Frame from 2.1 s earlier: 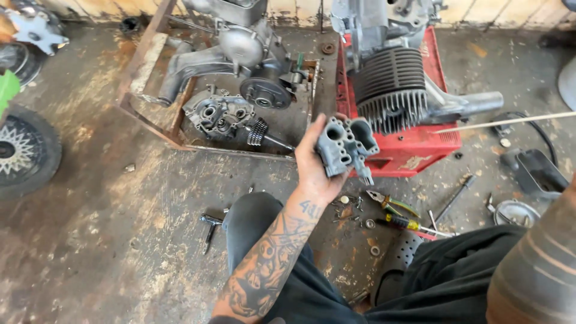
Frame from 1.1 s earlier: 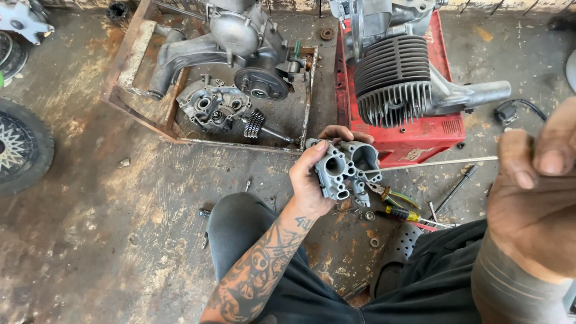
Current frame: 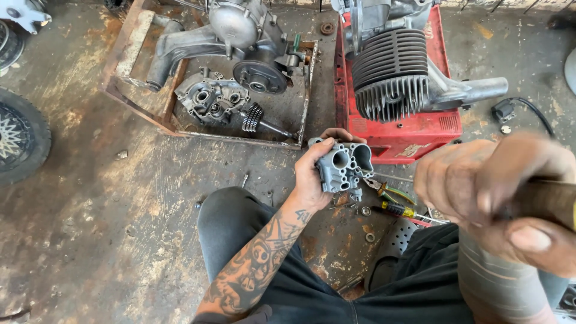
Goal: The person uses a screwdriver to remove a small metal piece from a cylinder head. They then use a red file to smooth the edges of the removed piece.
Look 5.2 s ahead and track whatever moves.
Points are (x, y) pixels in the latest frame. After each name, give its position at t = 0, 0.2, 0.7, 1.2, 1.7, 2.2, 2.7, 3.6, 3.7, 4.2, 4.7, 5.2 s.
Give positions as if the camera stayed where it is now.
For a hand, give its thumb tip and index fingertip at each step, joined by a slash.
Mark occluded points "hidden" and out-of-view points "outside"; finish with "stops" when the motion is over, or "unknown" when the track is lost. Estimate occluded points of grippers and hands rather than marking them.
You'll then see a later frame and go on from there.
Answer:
grey metal carburetor body: (345, 167) (343, 165) (338, 163) (336, 159) (330, 151) (324, 150) (325, 149) (329, 149) (329, 148) (331, 149) stops
long screwdriver with black and yellow handle: (513, 198) (471, 191) (448, 194) (440, 174) (419, 132) (410, 101) (411, 93) (417, 90) (415, 91) (414, 100) (415, 94) (417, 98)
left hand: (328, 143)/(347, 137) (324, 139)/(346, 133) (317, 138)/(341, 131) (314, 136)/(335, 131) (307, 132)/(326, 128) (304, 133)/(314, 129) (309, 132)/(316, 127) (310, 132)/(320, 126) (311, 133)/(320, 128) stops
right hand: (513, 238)/(495, 207) (546, 238)/(534, 174) (525, 272)/(511, 172) (508, 260)/(553, 147) (469, 131)/(515, 88) (447, 74)/(469, 50) (454, 66)/(474, 34) (485, 67)/(496, 20) (492, 62)/(480, 27) (455, 66)/(486, 43) (487, 70)/(506, 20) (477, 76)/(487, 38)

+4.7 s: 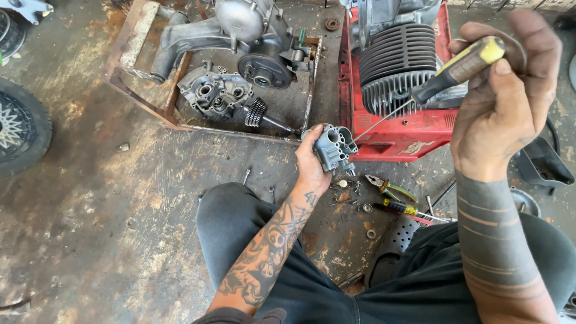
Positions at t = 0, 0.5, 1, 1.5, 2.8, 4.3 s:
long screwdriver with black and yellow handle: (425, 91) (428, 95) (429, 103) (423, 103) (420, 103) (418, 106)
right hand: (499, 68)/(522, 17) (490, 73)/(503, 34) (481, 68)/(515, 40) (489, 69)/(526, 28) (489, 75)/(518, 34) (478, 85)/(501, 57)

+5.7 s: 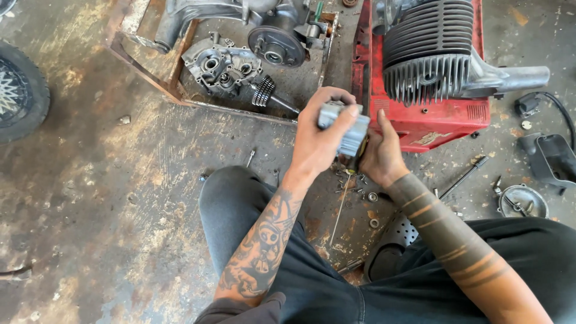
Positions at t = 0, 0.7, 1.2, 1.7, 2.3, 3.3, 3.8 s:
grey metal carburetor body: (345, 129) (368, 144) (322, 119) (312, 117) (350, 115) (345, 155) (349, 172)
long screwdriver with black and yellow handle: (349, 174) (343, 201) (377, 206) (407, 201) (448, 194) hidden hidden
left hand: (357, 113)/(354, 105) (375, 154)/(372, 131) (321, 101)/(323, 96) (298, 100)/(311, 97) (323, 92)/(344, 93) (322, 138)/(354, 125) (326, 150)/(353, 145)
right hand: (383, 109)/(348, 119) (349, 125)/(337, 142) (339, 160)/(345, 170) (363, 195)/(365, 191) (373, 174)/(376, 165) unknown

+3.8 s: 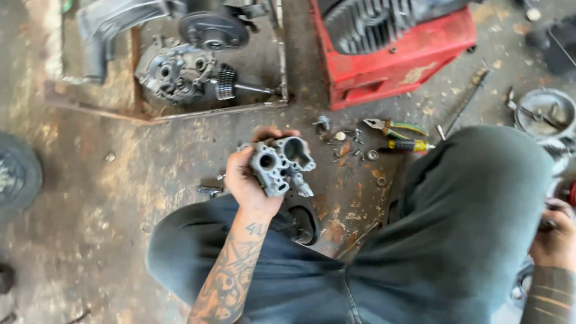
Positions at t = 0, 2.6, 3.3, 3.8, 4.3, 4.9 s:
grey metal carburetor body: (281, 166) (280, 154) (289, 149) (288, 154) (287, 158) (288, 153)
long screwdriver with black and yellow handle: hidden hidden hidden (402, 200) (404, 178) (443, 142)
left hand: (247, 152)/(277, 134) (265, 148)/(290, 119) (254, 129)/(284, 113) (263, 142)/(292, 121) (238, 137)/(290, 125) (244, 130)/(290, 118)

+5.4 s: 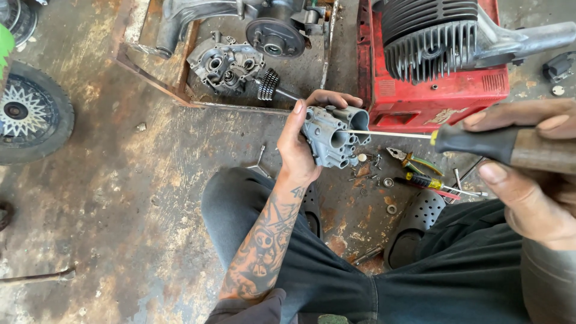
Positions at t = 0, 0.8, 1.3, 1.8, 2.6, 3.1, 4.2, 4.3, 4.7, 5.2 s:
grey metal carburetor body: (333, 135) (329, 130) (314, 123) (310, 125) (316, 122) (280, 112) (293, 114) (295, 113) (286, 111) (289, 114)
long screwdriver with black and yellow handle: (455, 140) (429, 172) (447, 177) (464, 181) (434, 156) hidden (360, 191) (353, 180) (368, 198) (378, 195)
left hand: (299, 105)/(342, 107) (298, 105)/(335, 102) (266, 101)/(309, 96) (265, 119)/(304, 103) (283, 116)/(313, 98) (247, 104)/(272, 87) (267, 110)/(290, 91) (265, 112)/(281, 95) (255, 113)/(271, 93) (258, 112)/(275, 94)
right hand: (482, 174)/(537, 130) (467, 212)/(502, 190) unknown

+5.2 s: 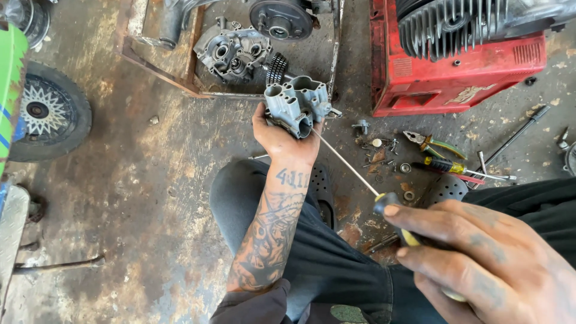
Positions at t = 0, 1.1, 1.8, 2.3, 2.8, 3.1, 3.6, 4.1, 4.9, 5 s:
grey metal carburetor body: (297, 105) (272, 107) (268, 109) (272, 106) (278, 104) (280, 103) (295, 101) (302, 101) (291, 104) (291, 104)
long screwdriver with black and yellow handle: (386, 203) (383, 212) (371, 201) (403, 201) (411, 194) (426, 195) (373, 174) (394, 195) (377, 193) (368, 189)
left hand: (264, 106)/(281, 85) (241, 99)/(262, 69) (223, 103)/(255, 71) (234, 96)/(268, 66) (245, 95)/(276, 67) (240, 97)/(275, 69) (253, 100)/(287, 70) (258, 100)/(286, 76) stops
right hand: (402, 259)/(407, 249) (439, 268)/(440, 279) (422, 253)/(416, 256) (453, 255)/(453, 262) (451, 243)/(472, 250) (476, 249)/(494, 228) (408, 224)/(413, 208) (422, 237)/(426, 228) (401, 241)/(403, 231) (395, 236)/(389, 223)

